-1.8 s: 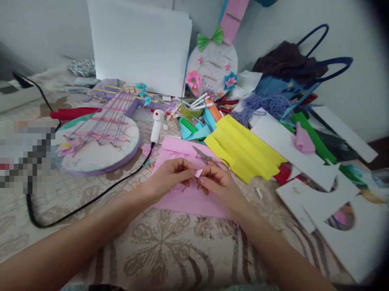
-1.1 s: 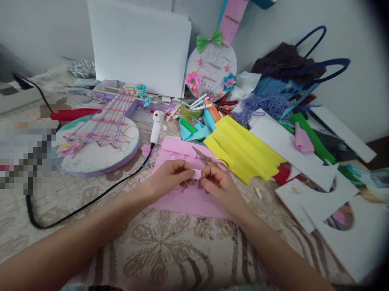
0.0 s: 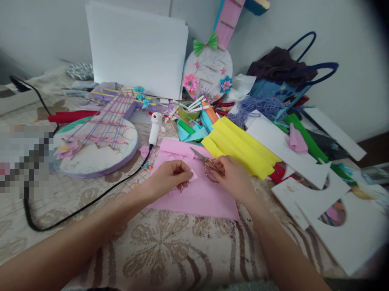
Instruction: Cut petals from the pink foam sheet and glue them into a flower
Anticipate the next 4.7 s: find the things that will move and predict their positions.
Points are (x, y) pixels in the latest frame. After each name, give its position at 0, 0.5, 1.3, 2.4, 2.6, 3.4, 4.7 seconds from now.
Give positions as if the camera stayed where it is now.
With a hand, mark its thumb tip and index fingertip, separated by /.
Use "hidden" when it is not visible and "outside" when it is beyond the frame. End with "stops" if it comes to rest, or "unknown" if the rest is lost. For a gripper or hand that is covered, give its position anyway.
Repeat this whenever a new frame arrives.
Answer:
gold-handled scissors: (207, 162) (213, 151) (207, 153) (194, 173) stops
small folded pink piece: (193, 175) (193, 169) (193, 163) (180, 153) stops
left hand: (195, 175)/(191, 178) (194, 172)/(190, 173) (196, 164)/(190, 169) (182, 152)/(177, 157) (182, 152)/(177, 157) (182, 153)/(177, 157) (179, 150)/(177, 156)
right hand: (212, 170)/(214, 167) (212, 164)/(214, 162) (197, 165)/(199, 169) (189, 180)/(197, 190) (189, 180)/(197, 191) (190, 179)/(198, 191) (190, 182)/(200, 194)

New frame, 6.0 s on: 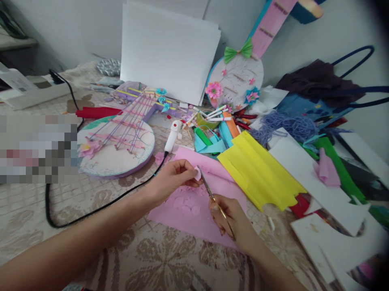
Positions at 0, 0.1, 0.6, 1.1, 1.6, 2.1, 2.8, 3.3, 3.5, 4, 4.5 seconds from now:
gold-handled scissors: (213, 197) (213, 197) (221, 186) (222, 190) (213, 196) stops
small folded pink piece: (198, 174) (198, 174) (204, 182) (203, 180) (196, 170) stops
left hand: (201, 171)/(195, 176) (201, 171)/(194, 176) (207, 181)/(201, 186) (207, 181)/(199, 184) (201, 172)/(192, 175) stops
right hand: (206, 203)/(214, 217) (206, 203)/(214, 218) (206, 196)/(209, 195) (218, 190)/(214, 203) (209, 203)/(215, 216) (208, 203)/(215, 216) (207, 203)/(215, 216) (207, 203)/(213, 215) (211, 200)/(213, 216) (210, 202)/(213, 217) (207, 203)/(213, 216)

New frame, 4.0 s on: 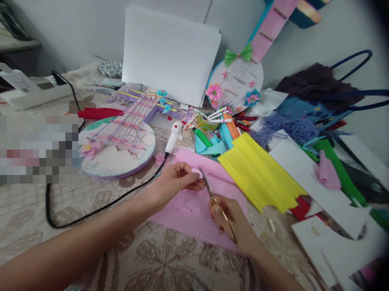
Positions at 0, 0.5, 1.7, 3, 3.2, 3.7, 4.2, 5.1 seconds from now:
gold-handled scissors: (213, 199) (214, 200) (215, 201) (228, 189) (224, 191) (216, 199) (214, 204) (215, 204)
small folded pink piece: (197, 173) (197, 173) (197, 174) (209, 191) (207, 192) (199, 180) (197, 180) (196, 181)
left hand: (202, 174)/(193, 177) (202, 173)/(192, 177) (203, 176)/(192, 178) (210, 188)/(209, 190) (211, 192)/(204, 194) (201, 178)/(198, 183) (199, 177)/(196, 182) (200, 178)/(195, 182)
right hand: (210, 204)/(214, 219) (207, 205)/(214, 218) (210, 206)/(220, 220) (215, 199)/(216, 205) (212, 200)/(213, 205) (212, 203)/(210, 216) (208, 207)/(215, 223) (208, 207)/(216, 223)

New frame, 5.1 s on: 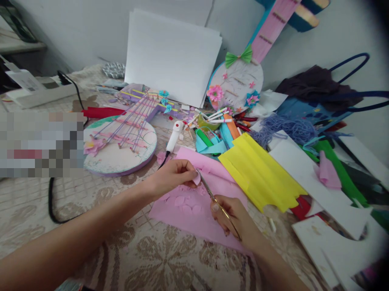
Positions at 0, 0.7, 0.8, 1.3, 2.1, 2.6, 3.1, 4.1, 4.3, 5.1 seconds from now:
gold-handled scissors: (215, 201) (218, 188) (219, 189) (219, 190) (226, 187) (216, 197) (214, 201) stops
small folded pink piece: (197, 178) (203, 189) (205, 192) (210, 197) (208, 192) (199, 173) (200, 175) (200, 175) (200, 174) (199, 172)
left hand: (200, 174)/(196, 179) (206, 186)/(203, 189) (208, 189)/(205, 192) (212, 198)/(213, 195) (212, 195)/(204, 195) (205, 175)/(196, 177) (204, 176)/(197, 179) (203, 175)/(198, 179) (203, 175)/(197, 178) (202, 171)/(197, 176)
right hand: (208, 204)/(217, 220) (206, 200)/(209, 204) (208, 199)/(208, 203) (212, 199)/(216, 205) (215, 193)/(214, 202) (211, 201)/(215, 216) (208, 203)/(214, 217) stops

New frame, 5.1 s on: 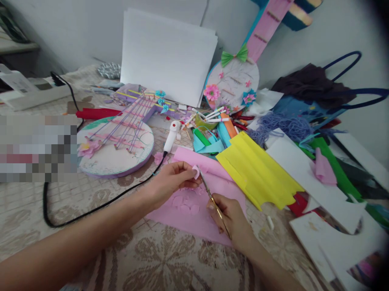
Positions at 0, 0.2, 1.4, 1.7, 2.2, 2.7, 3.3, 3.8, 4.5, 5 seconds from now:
gold-handled scissors: (212, 199) (212, 199) (213, 198) (214, 194) (211, 197) (210, 198) (210, 198) (219, 188) (226, 181) (228, 179)
small folded pink piece: (196, 171) (195, 171) (196, 174) (198, 175) (198, 174) (197, 172) (196, 172) (188, 164) hidden hidden
left hand: (199, 171)/(194, 176) (198, 172)/(194, 176) (200, 174)/(195, 178) (201, 175)/(196, 179) (202, 177)/(195, 178) (200, 175)/(194, 178) (200, 174)/(193, 178) (189, 168)/(187, 168) (201, 169)/(204, 168) (203, 162)/(206, 166)
right hand: (205, 202)/(214, 217) (209, 200)/(212, 217) (208, 202)/(215, 218) (213, 196)/(215, 214) (212, 201)/(210, 217) (207, 203)/(212, 218) (206, 201)/(211, 216) (213, 192)/(220, 203) (220, 185)/(226, 197) (222, 184)/(226, 195)

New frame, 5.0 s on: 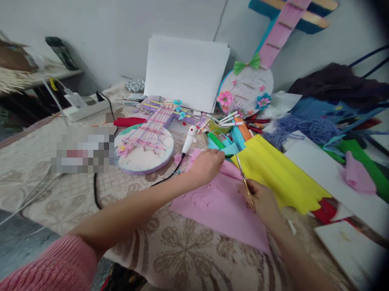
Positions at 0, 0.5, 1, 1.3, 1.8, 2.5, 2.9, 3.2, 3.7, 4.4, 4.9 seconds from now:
gold-handled scissors: (244, 179) (234, 178) stops
small folded pink piece: hidden (218, 166) (229, 183) (229, 186) (229, 186) (229, 191) stops
left hand: (219, 162)/(222, 167) (214, 167)/(219, 169) (223, 186)/(227, 188) (224, 188)/(228, 190) (227, 186)/(228, 180) (223, 193)/(232, 191) (226, 193)/(229, 194) (227, 191)/(228, 192) (227, 191)/(230, 189) (226, 192)/(227, 187) (222, 197)/(228, 196)
right hand: (238, 184)/(243, 195) (239, 184)/(242, 182) (231, 188)/(231, 189) (233, 185)/(232, 191) (232, 190)/(233, 195) (231, 191)/(234, 195) (232, 190)/(232, 194) (233, 189)/(232, 194) (230, 193)/(233, 195) (230, 192)/(232, 195) (235, 187)/(232, 194)

